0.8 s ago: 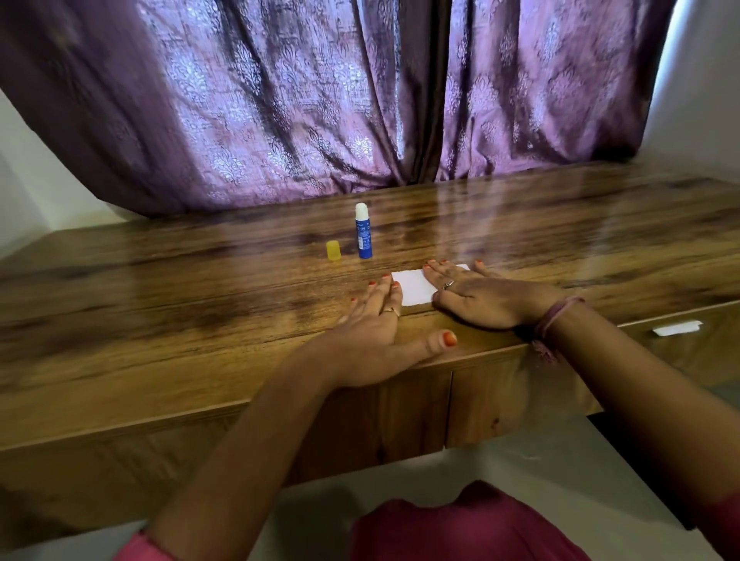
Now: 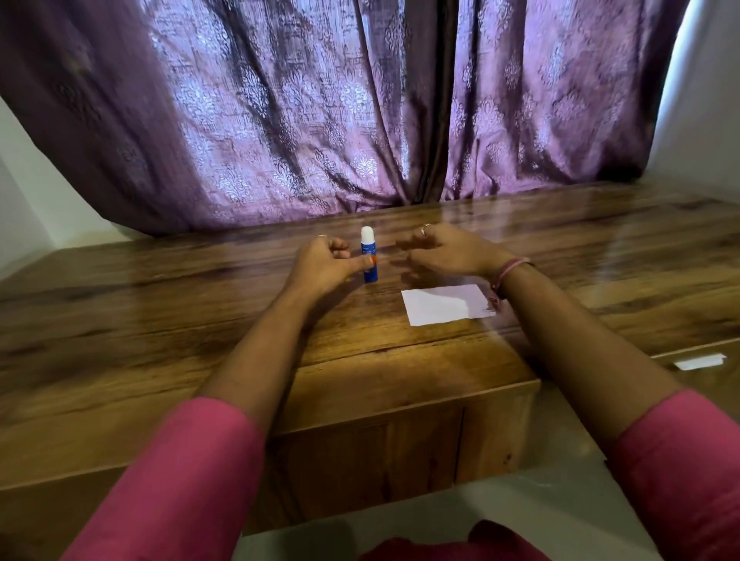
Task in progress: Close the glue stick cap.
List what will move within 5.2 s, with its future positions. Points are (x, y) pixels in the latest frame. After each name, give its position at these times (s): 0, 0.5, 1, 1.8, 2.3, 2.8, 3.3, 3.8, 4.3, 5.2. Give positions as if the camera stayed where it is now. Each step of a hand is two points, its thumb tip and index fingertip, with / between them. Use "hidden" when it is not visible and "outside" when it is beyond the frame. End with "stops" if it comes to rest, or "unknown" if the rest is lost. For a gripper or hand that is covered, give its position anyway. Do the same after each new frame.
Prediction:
blue glue stick: (369, 254) (368, 254) (374, 223) (392, 235) stops
left hand: (374, 260)/(350, 250) (385, 257)/(372, 256) (383, 224)/(383, 225) (392, 229)/(411, 221) (390, 230)/(404, 225) stops
right hand: (406, 257)/(397, 251) (411, 243)/(405, 236) (400, 251)/(386, 249) (393, 265)/(375, 266) (387, 272)/(378, 269) (379, 270)/(370, 270) (383, 270)/(379, 267) (380, 267)/(375, 266) (379, 271)/(384, 271) (383, 268)/(378, 267)

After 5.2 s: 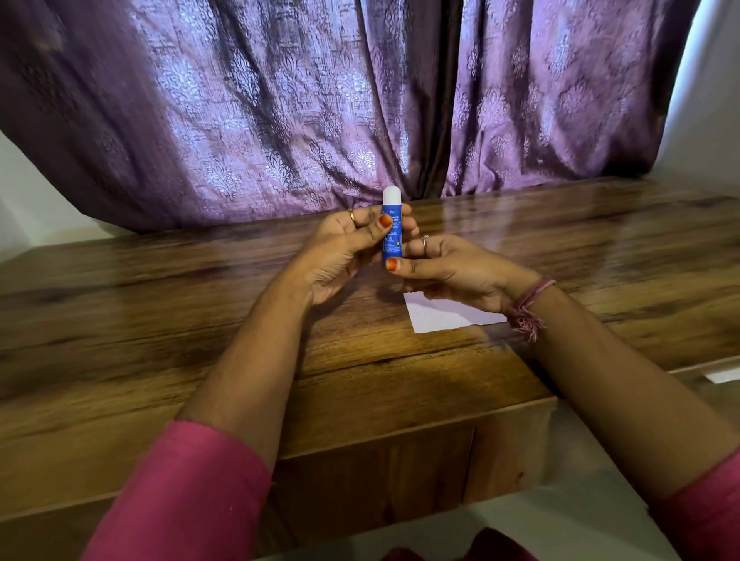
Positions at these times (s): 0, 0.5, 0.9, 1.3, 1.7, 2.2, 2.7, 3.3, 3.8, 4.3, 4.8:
blue glue stick: (393, 230) (394, 230) (393, 231) (390, 232) (392, 233) (393, 234) (396, 238) (385, 249) (388, 252) (389, 244) (388, 244)
yellow glue stick cap: hidden hidden hidden hidden hidden hidden (334, 274) (356, 216) (370, 213) (363, 217) (364, 219)
left hand: (391, 223)/(408, 216) (391, 223)/(409, 217) (390, 224)/(408, 218) (389, 224)/(404, 218) (391, 225)/(407, 217) (393, 228)/(404, 216) (323, 244)/(318, 248) (354, 214)/(355, 205) (374, 214)/(372, 205) (373, 219)/(366, 210) (371, 225)/(370, 209)
right hand: (385, 270)/(379, 268) (380, 274)/(382, 270) (386, 274)/(379, 267) (387, 270)/(377, 266) (385, 275)/(389, 268) (386, 274)/(389, 264) (388, 276)/(388, 268) (384, 285)/(394, 282) (383, 289)/(400, 286) (390, 271)/(409, 266) (392, 267)/(410, 266)

